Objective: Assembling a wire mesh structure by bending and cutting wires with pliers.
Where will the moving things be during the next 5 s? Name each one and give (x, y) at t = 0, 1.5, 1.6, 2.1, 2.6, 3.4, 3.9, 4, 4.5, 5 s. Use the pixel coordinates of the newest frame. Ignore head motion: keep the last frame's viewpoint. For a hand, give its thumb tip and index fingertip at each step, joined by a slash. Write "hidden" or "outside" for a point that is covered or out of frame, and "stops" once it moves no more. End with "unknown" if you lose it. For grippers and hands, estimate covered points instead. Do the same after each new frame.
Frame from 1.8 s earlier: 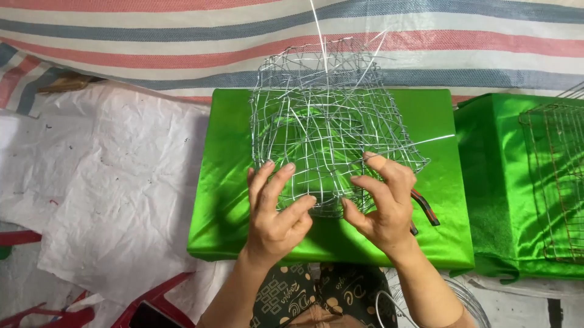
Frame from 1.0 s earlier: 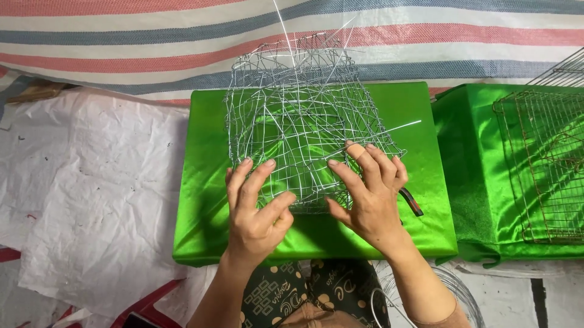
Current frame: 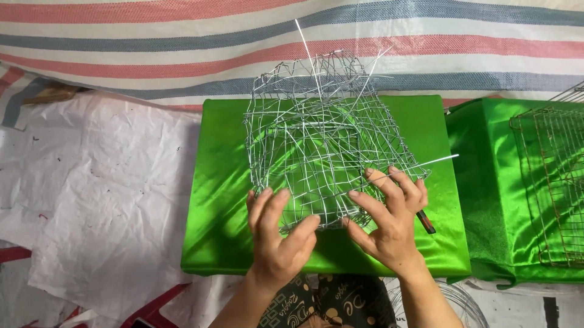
silver wire mesh cage with loose wire ends: (325, 141) (325, 158) (327, 160) (323, 163) (305, 165) (298, 164) (306, 164) (310, 162) (312, 171) (316, 177)
left hand: (306, 217)/(315, 216) (321, 221)/(281, 212) (320, 229)/(265, 211) (290, 230)/(272, 217) (270, 235)/(259, 211) (288, 235)/(267, 209) (275, 232)/(261, 204) (258, 227)/(250, 202) (281, 292)/(281, 284) (281, 301)/(282, 299)
right hand: (342, 216)/(349, 194) (346, 212)/(330, 198) (346, 212)/(330, 196) (351, 223)/(341, 200) (313, 234)/(301, 221) (314, 218)/(288, 210) (312, 221)/(291, 210) (312, 216)/(294, 210) (311, 212)/(297, 206) (297, 226)/(298, 205)

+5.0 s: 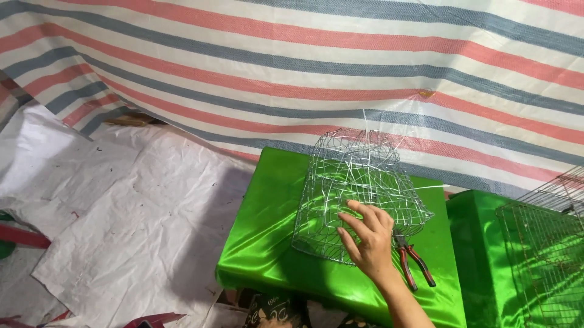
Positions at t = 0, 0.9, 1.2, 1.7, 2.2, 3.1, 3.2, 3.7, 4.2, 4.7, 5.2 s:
silver wire mesh cage with loose wire ends: (358, 196) (370, 194) (366, 185) (363, 180) (363, 176) (358, 179) (358, 179) (358, 175) stops
left hand: (294, 322)/(293, 322) (343, 214)/(338, 198) (348, 220)/(345, 214) (351, 239)/(345, 217) (353, 223)/(340, 227) (331, 236)/(322, 221) (331, 237)/(325, 220) (333, 218)/(330, 210) (337, 188)/(339, 187) (332, 186)/(333, 190) (336, 209)/(338, 215)
right hand: (338, 229)/(341, 214) (363, 234)/(364, 223) (365, 203)/(372, 183) (360, 204)/(370, 169) (351, 210)/(350, 189) (367, 217)/(362, 210) (366, 219)/(361, 211) (366, 220)/(381, 190) (365, 218)/(377, 191) (361, 211)/(368, 180) (354, 205)/(375, 170)

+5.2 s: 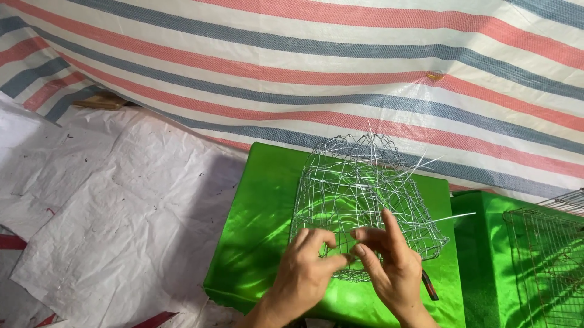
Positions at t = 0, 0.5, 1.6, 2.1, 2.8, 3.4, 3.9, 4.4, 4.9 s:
silver wire mesh cage with loose wire ends: (363, 209) (362, 212) (360, 212) (361, 213) (363, 213) (367, 209) (363, 211) (358, 208) (352, 202)
left hand: (337, 254)/(339, 260) (348, 276)/(347, 276) (351, 284)/(350, 282) (337, 235)/(332, 225) (337, 237)/(328, 218) (327, 252)/(315, 226) (326, 250)/(330, 196) (328, 249)/(330, 204) (334, 241)/(322, 204)
right hand: (359, 249)/(387, 212) (354, 262)/(368, 237) (359, 267)/(376, 268) (357, 277)/(362, 270) (352, 288)/(360, 284) (348, 272)/(355, 271) (353, 271)/(341, 263) (349, 262)/(353, 267) (342, 266)/(347, 265)

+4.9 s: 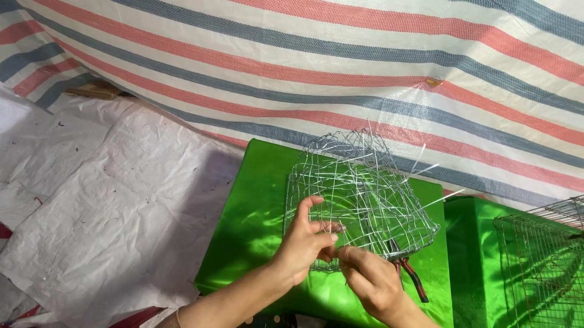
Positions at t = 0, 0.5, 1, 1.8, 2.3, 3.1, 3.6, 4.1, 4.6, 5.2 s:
silver wire mesh cage with loose wire ends: (355, 200) (349, 194) (351, 193) (353, 192) (356, 194) (360, 208) (368, 228) (352, 234) (352, 226) (354, 224)
left hand: (335, 239)/(324, 202) (331, 237)/(325, 202) (336, 235)/(333, 209) (320, 218)/(328, 201) (320, 225)/(367, 207) (369, 202)/(370, 184) (354, 198)/(357, 183) (349, 260)/(359, 239) (346, 258)/(372, 258) (358, 260)/(377, 245)
right hand: (343, 264)/(348, 263) (352, 266)/(351, 251) (342, 273)/(348, 276) (353, 272)/(347, 276) (355, 272)/(351, 275) (394, 281)/(377, 282) (432, 261)/(414, 266) (410, 286)/(404, 293) (406, 291)/(399, 302) (406, 293)/(397, 304)

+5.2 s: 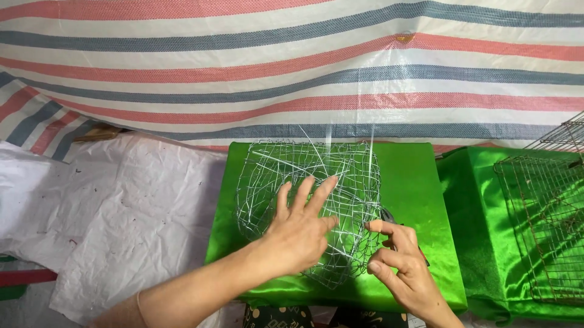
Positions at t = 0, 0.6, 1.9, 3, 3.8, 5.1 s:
left hand: (316, 242)/(339, 222) (314, 244)/(330, 255) (312, 243)/(327, 255) (311, 247)/(309, 228) (308, 248)/(316, 232) (314, 240)/(309, 239)
right hand: (369, 264)/(370, 277) (373, 258)/(386, 276) (365, 265)/(387, 283) (359, 264)/(376, 275) (365, 265)/(385, 277) (364, 256)/(381, 269)

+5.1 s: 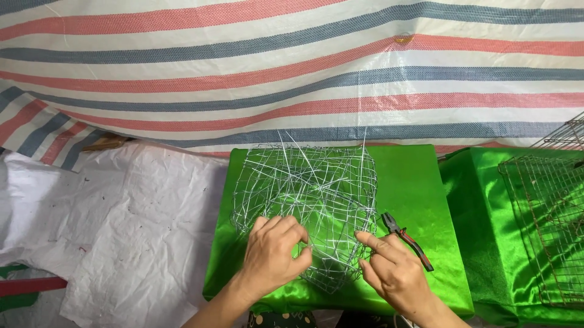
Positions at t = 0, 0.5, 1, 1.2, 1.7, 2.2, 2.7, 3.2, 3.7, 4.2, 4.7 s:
left hand: (308, 243)/(304, 242) (305, 244)/(307, 239) (297, 252)/(310, 236) (303, 243)/(315, 231) (303, 248)/(312, 241) (304, 247)/(315, 237) (303, 250)/(314, 239) (295, 256)/(299, 233) (288, 239)/(288, 242) (303, 244)/(289, 240) (299, 242)/(285, 246)
right hand: (359, 259)/(376, 272) (357, 258)/(373, 275) (353, 261)/(370, 277) (351, 257)/(371, 273) (358, 271)/(362, 274) (348, 260)/(355, 246) (340, 255)/(342, 240) (347, 258)/(340, 239) (344, 258)/(346, 240) (343, 255)/(342, 237) (362, 259)/(370, 243)

